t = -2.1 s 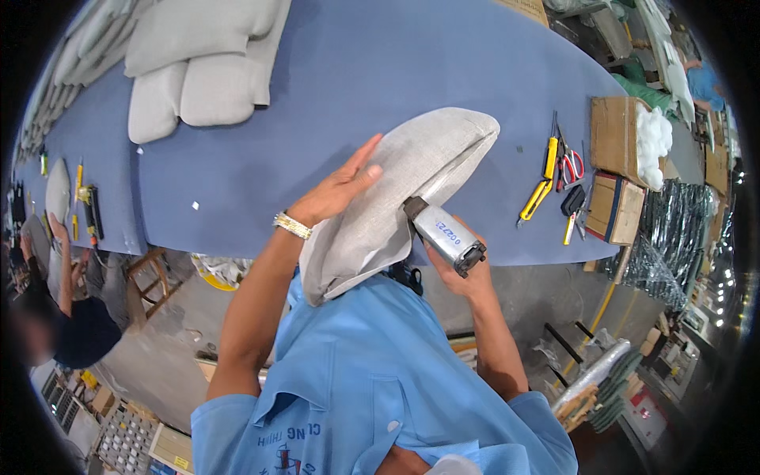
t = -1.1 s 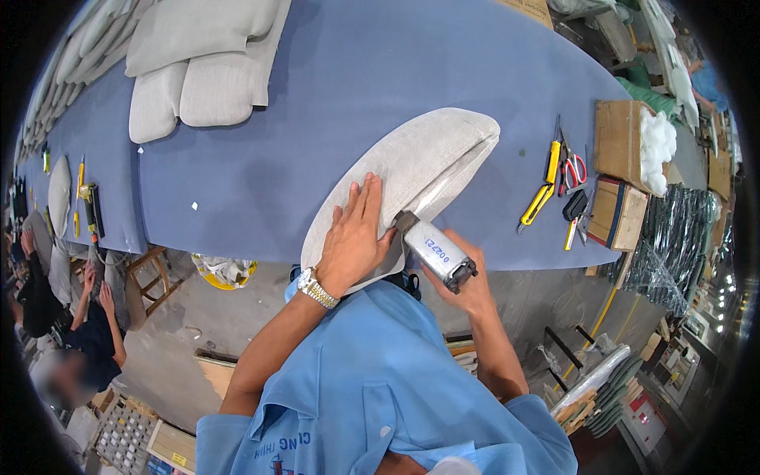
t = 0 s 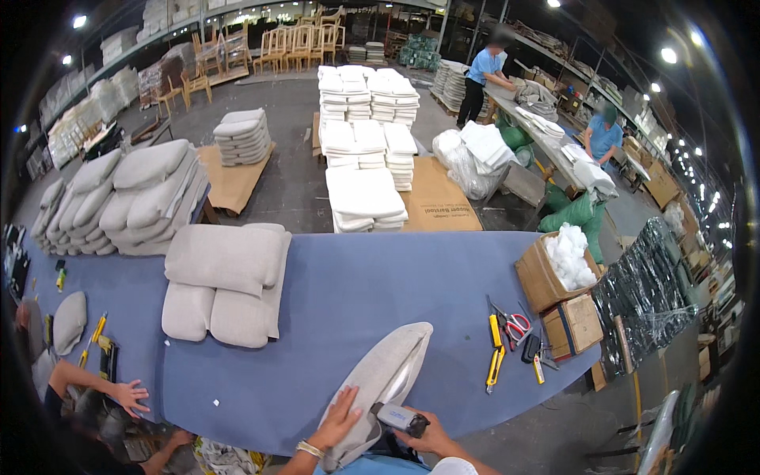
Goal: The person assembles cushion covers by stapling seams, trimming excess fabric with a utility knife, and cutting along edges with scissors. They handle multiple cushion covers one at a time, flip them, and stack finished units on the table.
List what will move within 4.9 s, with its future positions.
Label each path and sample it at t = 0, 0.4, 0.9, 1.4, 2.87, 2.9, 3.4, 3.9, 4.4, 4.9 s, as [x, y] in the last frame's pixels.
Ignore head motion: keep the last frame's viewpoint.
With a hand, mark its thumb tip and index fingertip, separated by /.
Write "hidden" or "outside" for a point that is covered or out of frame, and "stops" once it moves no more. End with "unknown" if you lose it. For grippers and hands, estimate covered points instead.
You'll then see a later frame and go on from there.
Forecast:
grey upholstered cushion with white lining: [380, 382] [379, 390] [379, 392] [379, 391] [376, 396] [376, 395] [375, 400] [376, 393] [367, 395] [370, 395]
silver pneumatic staple gun: [400, 419] [402, 437] [409, 438] [409, 444] [406, 440] [406, 438] [408, 443] [407, 438] [390, 431] [387, 440]
left hand: [362, 413]/[352, 388] [373, 432]/[354, 399] [371, 435]/[354, 396] [369, 435]/[353, 395] [370, 448]/[348, 403] [372, 446]/[349, 404] [373, 446]/[352, 410] [372, 440]/[353, 404] [360, 444]/[341, 399] [352, 442]/[332, 408]
right hand: [391, 433]/[393, 414] [400, 453]/[401, 427] [403, 449]/[403, 433] [402, 453]/[399, 437] [398, 454]/[397, 439] [398, 454]/[398, 439] [396, 457]/[396, 443] [397, 451]/[397, 435] [380, 445]/[383, 429] [378, 456]/[381, 439]

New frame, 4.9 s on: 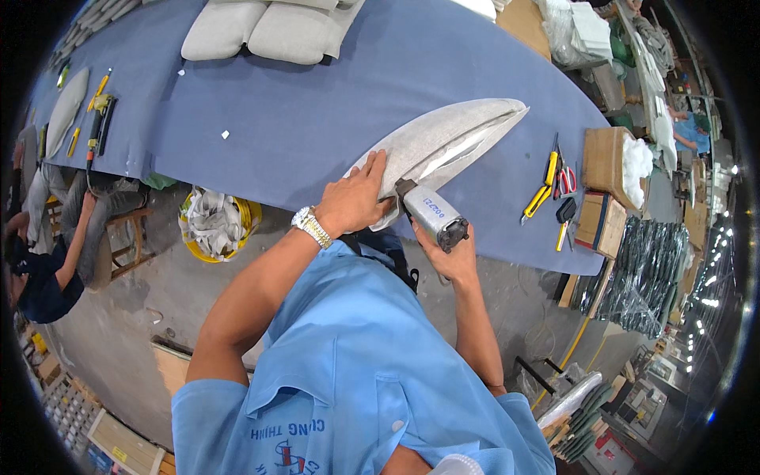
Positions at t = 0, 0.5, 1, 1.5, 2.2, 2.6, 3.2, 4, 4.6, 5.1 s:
grey upholstered cushion with white lining: [433, 148] [432, 147] [430, 147] [428, 147] [426, 141] [431, 141] [425, 141] [430, 132] [444, 154] [460, 103]
silver pneumatic staple gun: [432, 214] [427, 218] [428, 223] [428, 209] [408, 218] [410, 219] [403, 222] [435, 238] [502, 183] [502, 183]
left hand: [388, 203]/[379, 152] [380, 203]/[376, 149] [383, 208]/[380, 152] [374, 205]/[375, 149] [361, 214]/[371, 170] [369, 205]/[364, 157] [366, 205]/[353, 153] [362, 197]/[354, 154] [403, 262]/[404, 204] [379, 174]/[370, 116]
right hand: [415, 231]/[424, 210] [409, 234]/[418, 211] [410, 239]/[419, 219] [408, 229]/[420, 208] [396, 234]/[404, 211] [393, 234]/[401, 213] [391, 233]/[397, 214] [416, 251]/[431, 232] [452, 139]/[467, 131] [468, 131]/[468, 95]

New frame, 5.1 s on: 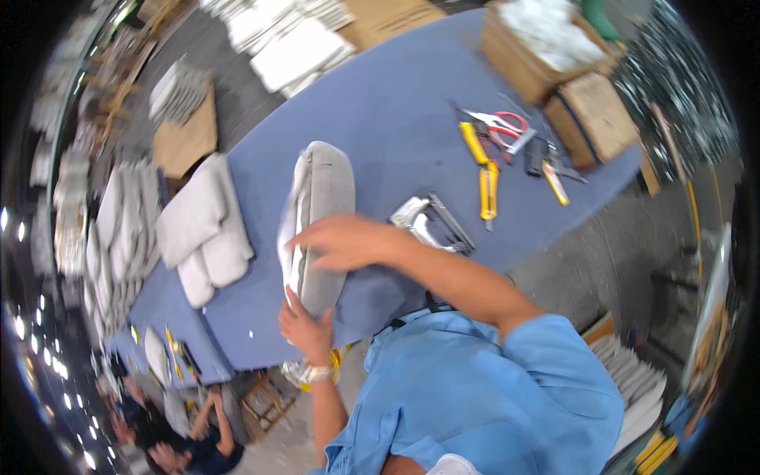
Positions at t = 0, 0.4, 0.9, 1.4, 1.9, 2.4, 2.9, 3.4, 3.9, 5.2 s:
grey upholstered cushion with white lining: [318, 226] [320, 233] [335, 248] [324, 253] [327, 241] [334, 236] [334, 235] [334, 238] [331, 237] [309, 238]
yellow and black utility knife: [488, 192] [490, 194] [479, 193] [403, 180] [327, 171] [319, 176] [311, 187] [314, 201] [321, 213] [311, 204]
left hand: [324, 312]/[278, 295] [342, 285]/[300, 257] [365, 286]/[328, 264] [322, 239]/[281, 224] [302, 186]/[284, 188] [295, 177]/[301, 188] [295, 179]/[302, 189] [292, 181]/[299, 192] [294, 182]/[295, 194] [278, 184]/[277, 190]
right hand: [320, 263]/[291, 245] [482, 197]/[497, 190] [480, 181]/[472, 170] [388, 166]/[393, 157] [315, 162]/[311, 153] [306, 173]/[304, 165] [301, 181]/[297, 175] [303, 193]/[301, 189] [309, 205]/[305, 200] [299, 197]/[296, 189]

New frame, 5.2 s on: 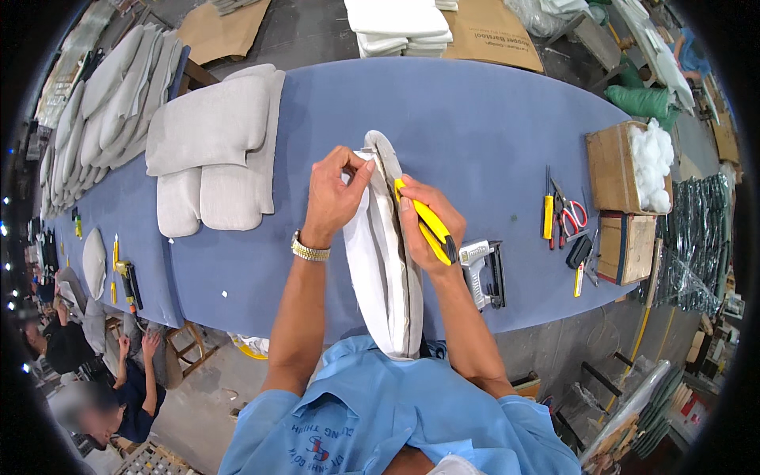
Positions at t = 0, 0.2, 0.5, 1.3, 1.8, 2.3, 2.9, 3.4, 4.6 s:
grey upholstered cushion with white lining: [384, 247] [386, 248] [387, 248] [395, 277] [419, 280] [415, 268] [419, 273] [418, 284] [343, 254]
yellow and black utility knife: [426, 223] [431, 226] [435, 237] [452, 354] [462, 370] [462, 368] [463, 372] [455, 406] [521, 251]
strip of grey fabric: hidden hidden hidden [418, 218] [431, 259] [427, 291] [440, 272] [436, 275] [323, 313]
left hand: [372, 163]/[364, 169] [380, 157]/[373, 164] [379, 151]/[372, 164] [435, 133]/[418, 144] [441, 253]/[418, 237] [439, 271]/[427, 263] [437, 271]/[432, 272] [429, 266]/[420, 269] [369, 314]/[364, 316]
right hand: [405, 200]/[406, 189] [408, 204]/[409, 193] [415, 212]/[414, 205] [436, 318]/[435, 313] [453, 332]/[455, 325] [446, 333]/[450, 326] [447, 338]/[449, 331] [437, 376]/[439, 371] [490, 218]/[491, 201]

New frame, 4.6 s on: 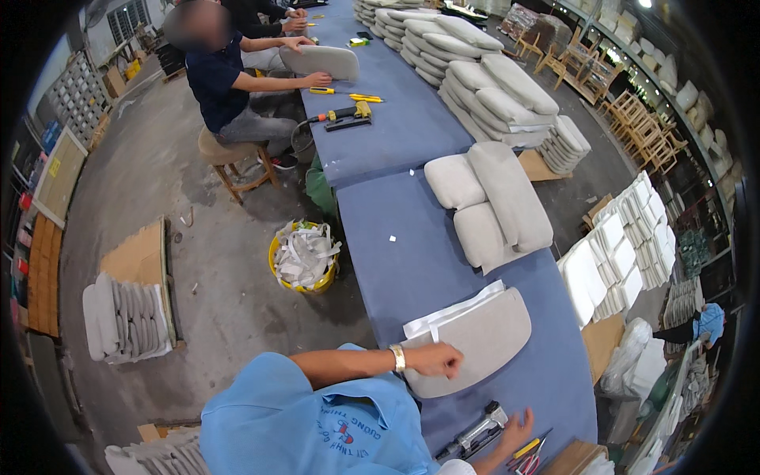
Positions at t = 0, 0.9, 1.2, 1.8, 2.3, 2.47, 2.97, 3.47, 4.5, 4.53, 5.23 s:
strip of grey fabric: [435, 338] [433, 344] [378, 320] hidden hidden hidden hidden hidden hidden hidden hidden
left hand: [456, 374]/[449, 371] [432, 317]/[426, 319] [360, 291]/[356, 298] [331, 197]/[335, 184] outside outside outside outside [295, 447]/[316, 455] [284, 428]/[306, 439] [209, 252]/[219, 256]
right hand: [516, 416]/[524, 411] [428, 365]/[425, 364] [421, 370]/[417, 366] [433, 384]/[434, 378] [463, 433]/[471, 431] [458, 433]/[471, 432] [465, 436]/[476, 429] [464, 432]/[475, 427] [460, 393]/[477, 379] [458, 392]/[477, 378] [449, 398]/[483, 383]

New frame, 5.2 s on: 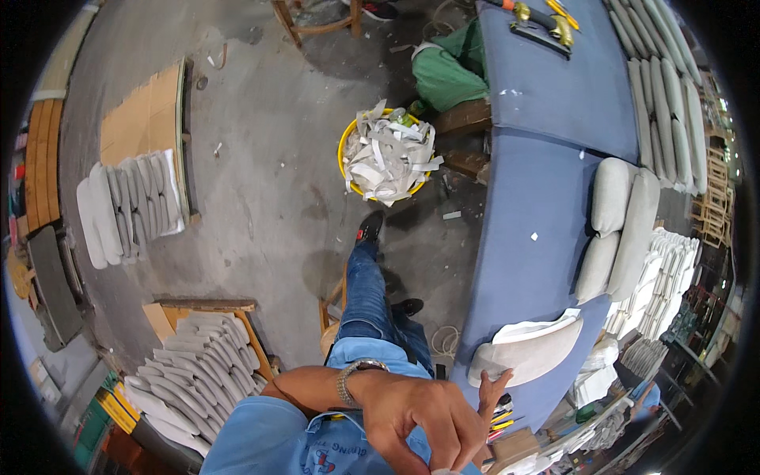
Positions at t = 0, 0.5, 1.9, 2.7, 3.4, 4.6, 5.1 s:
grey upholstered cushion with white lining: [526, 351] [541, 339] [519, 329] [521, 355] [540, 415] [535, 402] [539, 397]
right hand: [482, 374]/[510, 370] [481, 354]/[503, 354] [500, 355]/[496, 342] [534, 385]/[542, 371] [537, 456]/[530, 451] [508, 391]/[502, 384] [515, 395]/[513, 386]

